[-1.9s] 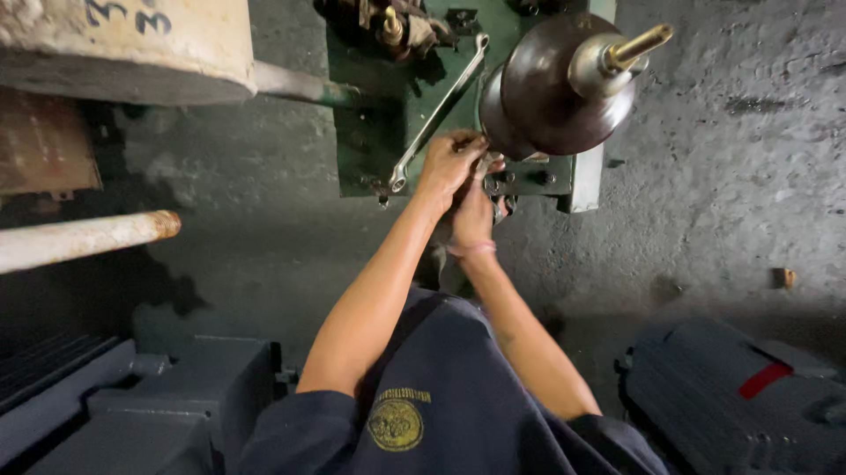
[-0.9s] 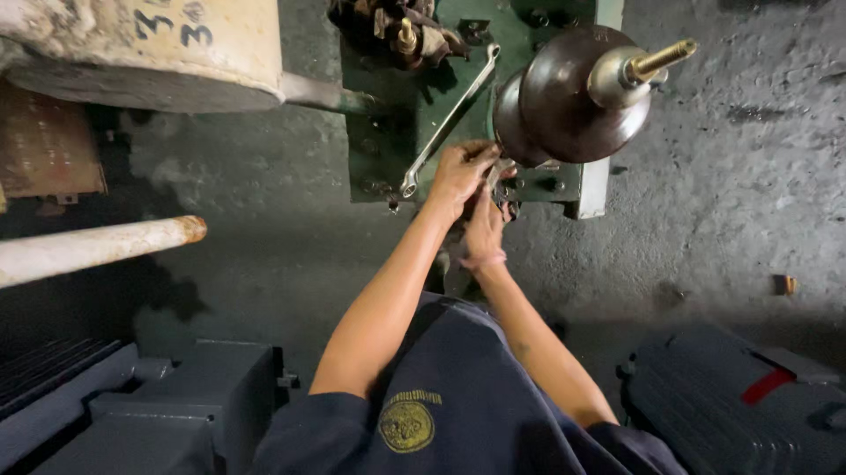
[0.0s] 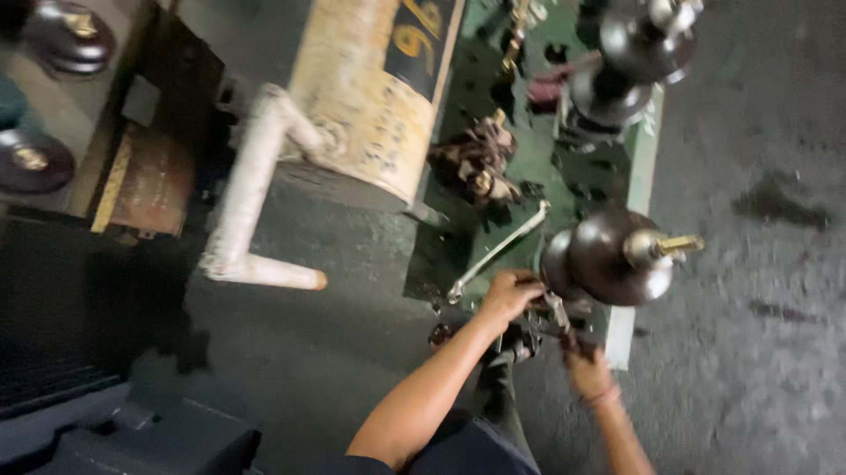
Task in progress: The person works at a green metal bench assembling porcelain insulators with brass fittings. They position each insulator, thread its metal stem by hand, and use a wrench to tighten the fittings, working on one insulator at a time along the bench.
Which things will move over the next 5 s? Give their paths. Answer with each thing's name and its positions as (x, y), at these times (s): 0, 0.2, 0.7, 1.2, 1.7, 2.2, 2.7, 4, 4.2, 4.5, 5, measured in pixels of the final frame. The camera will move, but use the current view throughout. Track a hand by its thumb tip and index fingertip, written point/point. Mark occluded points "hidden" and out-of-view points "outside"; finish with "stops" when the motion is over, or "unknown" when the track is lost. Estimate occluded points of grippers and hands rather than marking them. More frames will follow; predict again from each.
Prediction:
open-end steel wrench: (564, 326) (527, 312) (536, 312) (556, 321) (530, 313) (545, 326) (546, 330) (520, 316) (563, 320) (524, 315) (528, 319)
right hand: (570, 329)/(576, 311) (530, 310)/(514, 303) (534, 309)/(515, 315) (557, 316)/(546, 326) (527, 303)/(510, 308) (547, 323)/(536, 328) (543, 329)/(530, 334) (515, 312)/(511, 303) (552, 335)/(547, 319) (527, 317)/(514, 314) (529, 322)/(526, 324)

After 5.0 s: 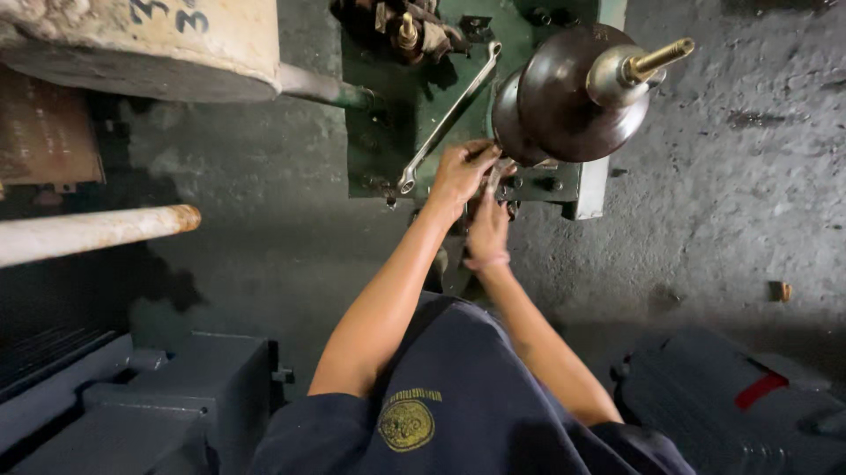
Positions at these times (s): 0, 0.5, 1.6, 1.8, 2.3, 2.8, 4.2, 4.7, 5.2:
open-end steel wrench: (492, 186) (525, 202) (491, 190) (495, 191) (512, 186) (501, 172) (540, 168) (569, 173) (513, 175)
long steel ring spanner: (451, 116) (455, 115) (422, 119) stops
left hand: (500, 147)/(505, 147) (461, 134)/(462, 123) (499, 157)/(501, 149) (504, 157)/(506, 149) (511, 146)/(510, 137) (513, 137)/(512, 130) (522, 138)/(516, 127) (521, 140)/(520, 137) (514, 134)/(513, 131)
right hand: (492, 190)/(490, 192) (532, 214)/(528, 227) (482, 201)/(464, 195) (497, 191)/(483, 193) (501, 184)/(500, 159) (482, 170)/(472, 179) (533, 169)/(522, 171) (563, 165)/(561, 171) (513, 178)/(498, 197)

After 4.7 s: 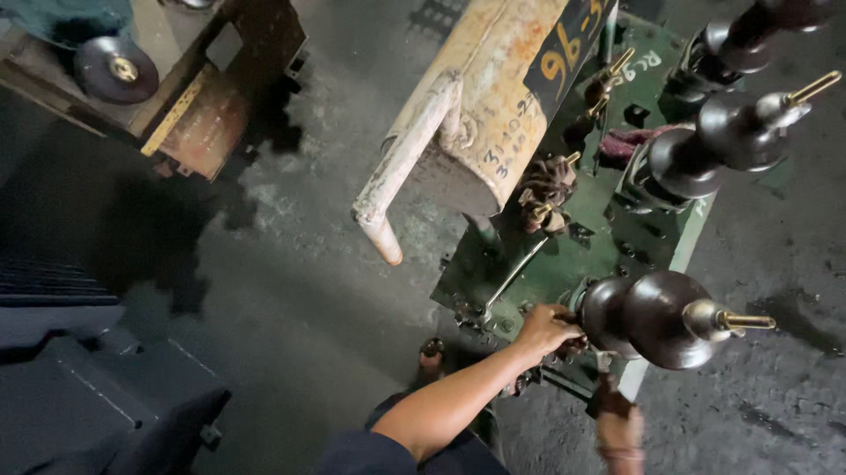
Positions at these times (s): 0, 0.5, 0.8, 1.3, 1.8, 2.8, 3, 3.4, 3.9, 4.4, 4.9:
open-end steel wrench: (607, 380) (559, 356) (555, 345) (550, 341) (578, 365) (589, 369) (553, 371) (590, 373) (542, 357) (611, 445) outside
left hand: (583, 332)/(582, 329) (577, 324)/(576, 322) (576, 321)/(578, 324) (574, 317)/(577, 317) (577, 331)/(576, 325) (573, 343)/(573, 329) (570, 344)/(573, 332) (571, 346)/(571, 332) (565, 338)/(568, 337) (572, 342)/(571, 330) (580, 340)/(570, 325)
right hand: (604, 370)/(599, 375) (560, 359)/(538, 368) (552, 340)/(536, 327) (535, 326)/(522, 318) (576, 356)/(566, 349) (586, 369)/(586, 370) (554, 363)/(533, 372) (588, 377)/(584, 379) (540, 354)/(525, 342) (612, 444)/(607, 463) outside

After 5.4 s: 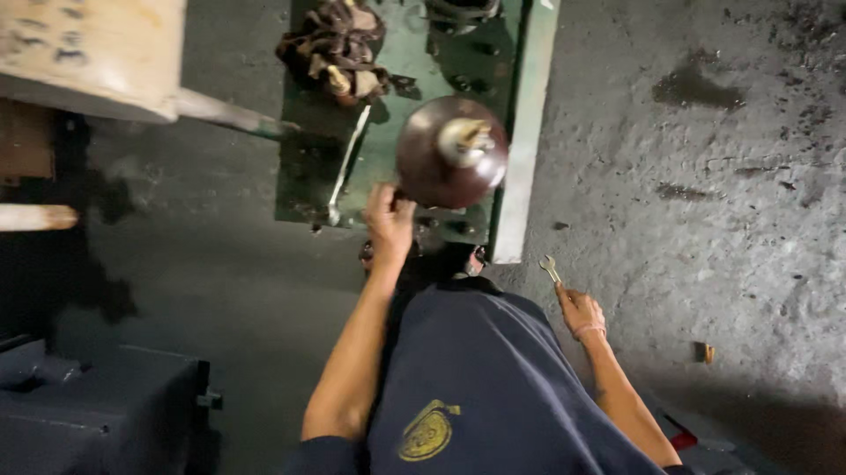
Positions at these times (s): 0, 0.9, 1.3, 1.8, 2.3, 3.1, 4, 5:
open-end steel wrench: (558, 284) (577, 258) (562, 242) (564, 238) (509, 144) (472, 93) (475, 134) (520, 175)
left hand: (412, 194)/(400, 186) (397, 189)/(386, 182) (384, 196)/(374, 188) (395, 204)/(387, 187) (398, 216)/(393, 188) (374, 207)/(360, 191) (431, 139)/(441, 114) (437, 132)/(441, 127)
right hand: (557, 284)/(562, 298) (574, 259)/(580, 275) (560, 247)/(568, 263) (561, 241)/(571, 256) (497, 163)/(517, 163) (467, 113)/(478, 104) (472, 146)/(481, 138) (498, 185)/(508, 186)

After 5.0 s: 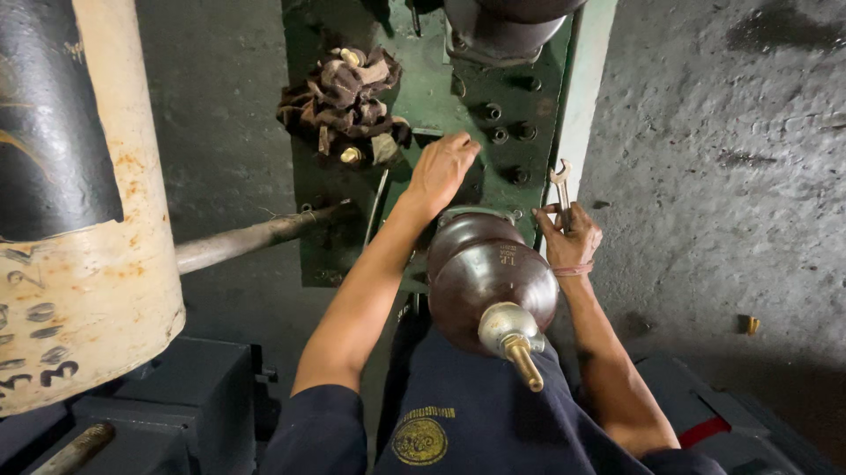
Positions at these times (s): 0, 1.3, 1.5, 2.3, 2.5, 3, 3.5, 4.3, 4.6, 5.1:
open-end steel wrench: (563, 201) (560, 214) (559, 217) (558, 205) (557, 199) (572, 206) (560, 192) (415, 217) (490, 158) (577, 174)
small metal nut: hidden (486, 123) (469, 135) stops
left hand: (467, 157)/(471, 149) (498, 144)/(496, 131) (471, 187)/(477, 169) (476, 226)/(484, 207) (483, 220)/(491, 206) (541, 221)/(551, 204) (532, 206)/(542, 196) (475, 213)/(490, 196) (485, 219)/(491, 196) (487, 214)/(497, 195)
right hand: (538, 212)/(549, 213) (564, 255)/(565, 243) (579, 250)/(575, 239) (568, 198)/(584, 195) (561, 187)/(582, 192) (564, 168)/(580, 181) (689, 158)/(622, 142) (411, 194)/(411, 213) (526, 72)/(511, 122) (637, 112)/(603, 145)

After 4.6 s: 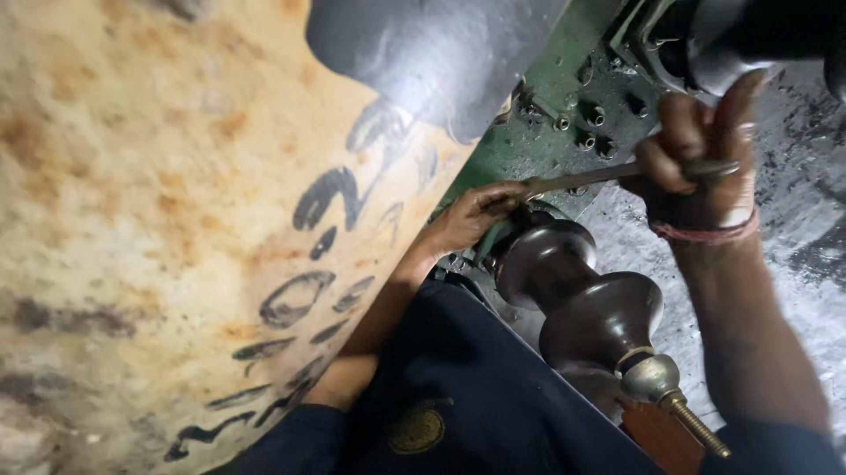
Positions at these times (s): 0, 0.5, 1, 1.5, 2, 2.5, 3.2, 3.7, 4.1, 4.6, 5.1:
open-end steel wrench: (615, 173) (595, 199) (503, 178) (567, 219) (625, 257) (625, 240) (617, 219) (599, 193) (605, 174) (587, 171) (585, 196)
left hand: (512, 207)/(529, 189) (524, 207)/(540, 192) (511, 204)/(527, 183) (529, 224)/(536, 208) (520, 223)/(524, 203) (526, 217)/(526, 203) (494, 217)/(499, 188) (482, 181)/(496, 161) (470, 173)/(497, 173) (513, 205)/(520, 178) (516, 203)/(529, 184)
right hand: (725, 117)/(661, 151) (674, 173)/(633, 186) (517, 182)/(504, 194) (770, 142)/(705, 188) (709, 249)/(647, 272) (737, 233)/(665, 258) (608, 218)/(594, 211) (582, 191)/(567, 177) (564, 192)/(602, 155) (678, 144)/(638, 162) (646, 183)/(623, 188)

